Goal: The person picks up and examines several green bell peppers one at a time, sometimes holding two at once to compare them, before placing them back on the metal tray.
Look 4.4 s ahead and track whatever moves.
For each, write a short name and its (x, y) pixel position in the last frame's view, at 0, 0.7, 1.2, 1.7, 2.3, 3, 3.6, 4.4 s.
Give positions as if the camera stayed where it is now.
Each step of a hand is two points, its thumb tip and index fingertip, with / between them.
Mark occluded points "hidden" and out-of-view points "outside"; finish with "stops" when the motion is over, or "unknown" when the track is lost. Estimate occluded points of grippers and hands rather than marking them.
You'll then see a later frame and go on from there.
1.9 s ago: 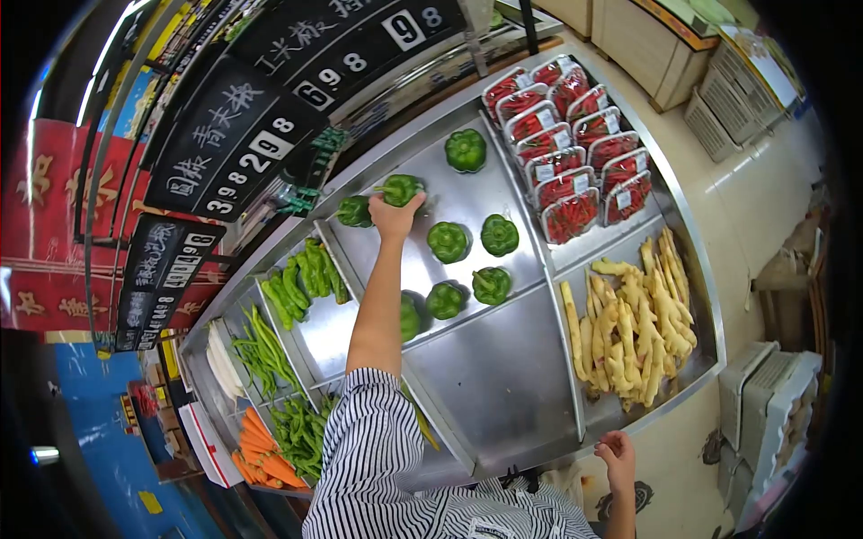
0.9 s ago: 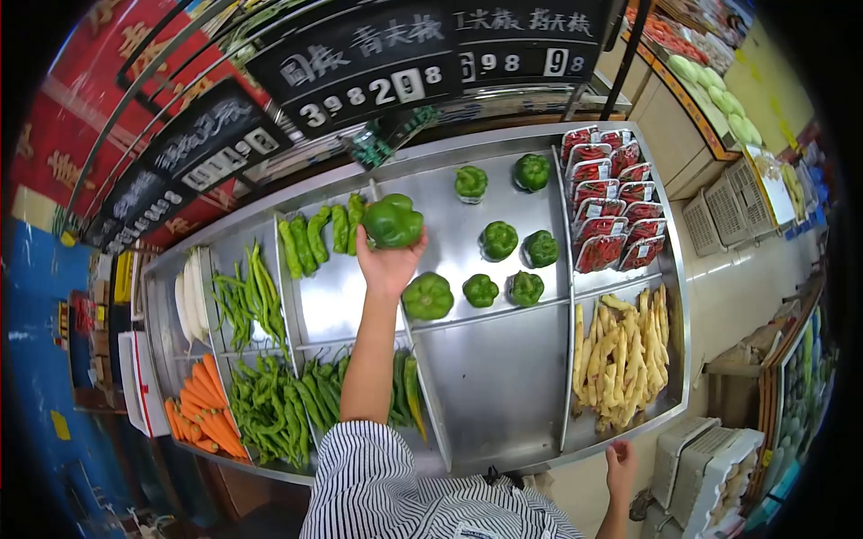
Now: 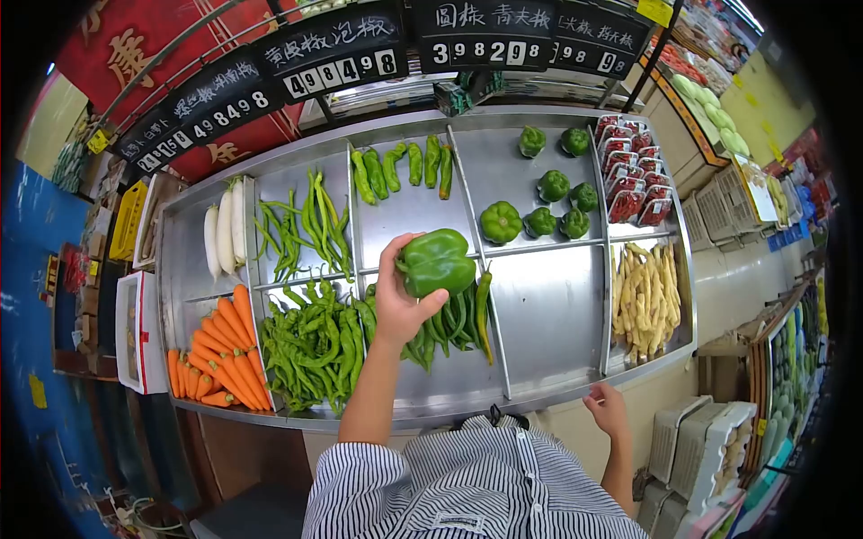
green bell pepper: (437, 264) (473, 355) (566, 390) (606, 401) (541, 248) (511, 175) stops
left hand: (444, 293)/(409, 234) (479, 375)/(464, 325) (570, 411)/(568, 367) (612, 420)/(609, 379) (558, 261)/(535, 229) (522, 185)/(509, 160) (514, 139)/(513, 122) (523, 248)/(512, 221)

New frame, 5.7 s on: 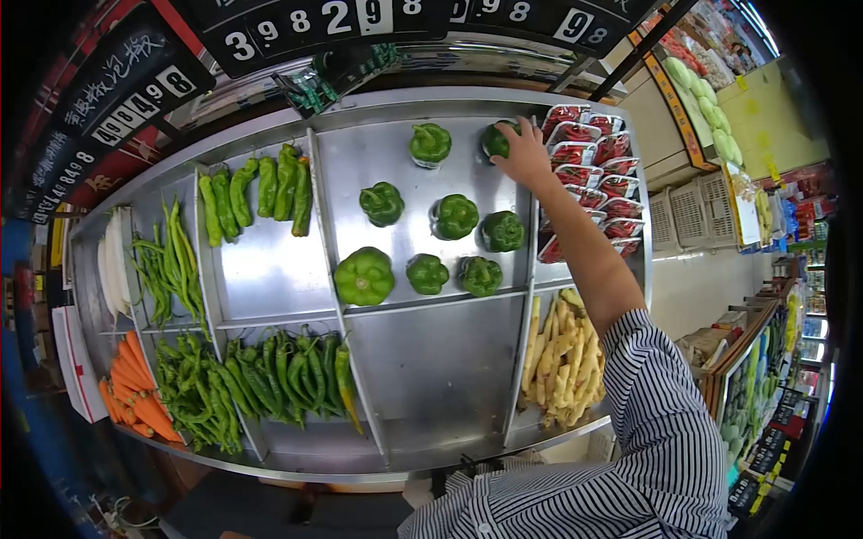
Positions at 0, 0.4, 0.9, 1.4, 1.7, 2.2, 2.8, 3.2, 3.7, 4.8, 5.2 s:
light green bell pepper with long stem: (429, 143) (429, 143) (429, 143) (433, 143) (420, 179) (385, 426) (420, 470) (430, 479) (444, 488) (450, 515) (446, 507)
dark green many-lobed bell pepper: (500, 140) (496, 148) (598, 312) (590, 453) (644, 405) (641, 428) (603, 470) (613, 475) (618, 482) (570, 495) (572, 485)
left hand: outside (240, 515)/(219, 501) (418, 242)/(408, 208) (450, 156)/(431, 120) (391, 191)/(416, 170) (342, 440)/(370, 394) (376, 497)/(417, 450) (388, 502)/(426, 461) (409, 510)/(441, 472) outside/(429, 503) (407, 527)/(454, 500)
right hand: (497, 159)/(499, 127) (503, 165)/(487, 135) (590, 341)/(608, 311) (575, 470)/(606, 451) (632, 433)/(667, 397) (693, 450)/(664, 395) (662, 474)/(622, 440) (670, 460)/(629, 467) (675, 464)/(639, 472) (619, 508)/(586, 463) (631, 489)/(590, 459)

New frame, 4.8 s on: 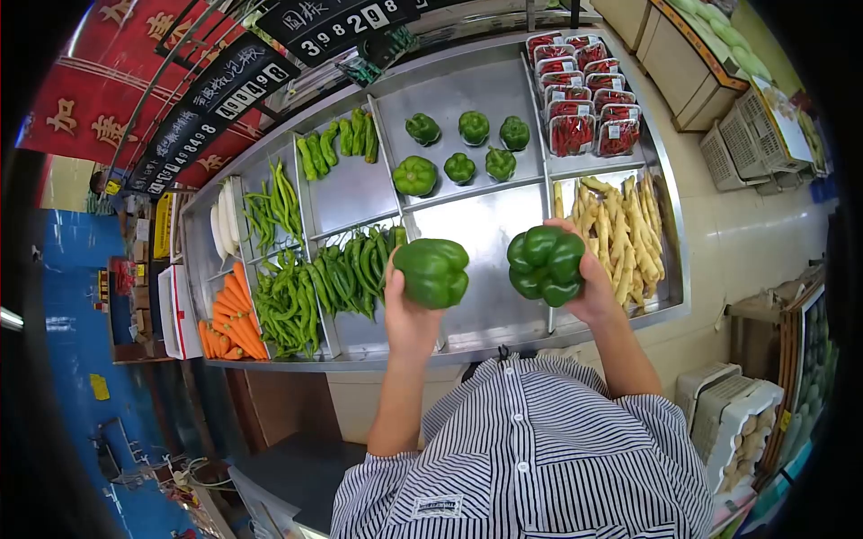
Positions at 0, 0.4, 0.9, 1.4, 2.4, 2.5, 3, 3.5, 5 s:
light green bell pepper with long stem: (431, 272) (436, 278) (428, 284) (439, 270) (494, 223) (498, 221) (509, 221) (511, 228) (518, 191)
dark green many-lobed bell pepper: (546, 264) (551, 260) (553, 264) (546, 257) (549, 224) (551, 224) (558, 230) (562, 231) (551, 232)
left hand: (399, 274)/(410, 247) (392, 272)/(436, 258) (391, 281)/(442, 266) (392, 277)/(431, 256) (488, 266)/(432, 227) (490, 267)/(436, 225) (501, 290)/(454, 234) (501, 294)/(459, 241) (511, 226)/(489, 183)
right hand: (590, 256)/(548, 221) (606, 246)/(552, 219) (603, 245)/(542, 229) (598, 248)/(543, 215) (543, 272)/(562, 198) (544, 272)/(564, 197) (554, 279)/(569, 201) (553, 287)/(574, 202) (569, 226)/(552, 210)

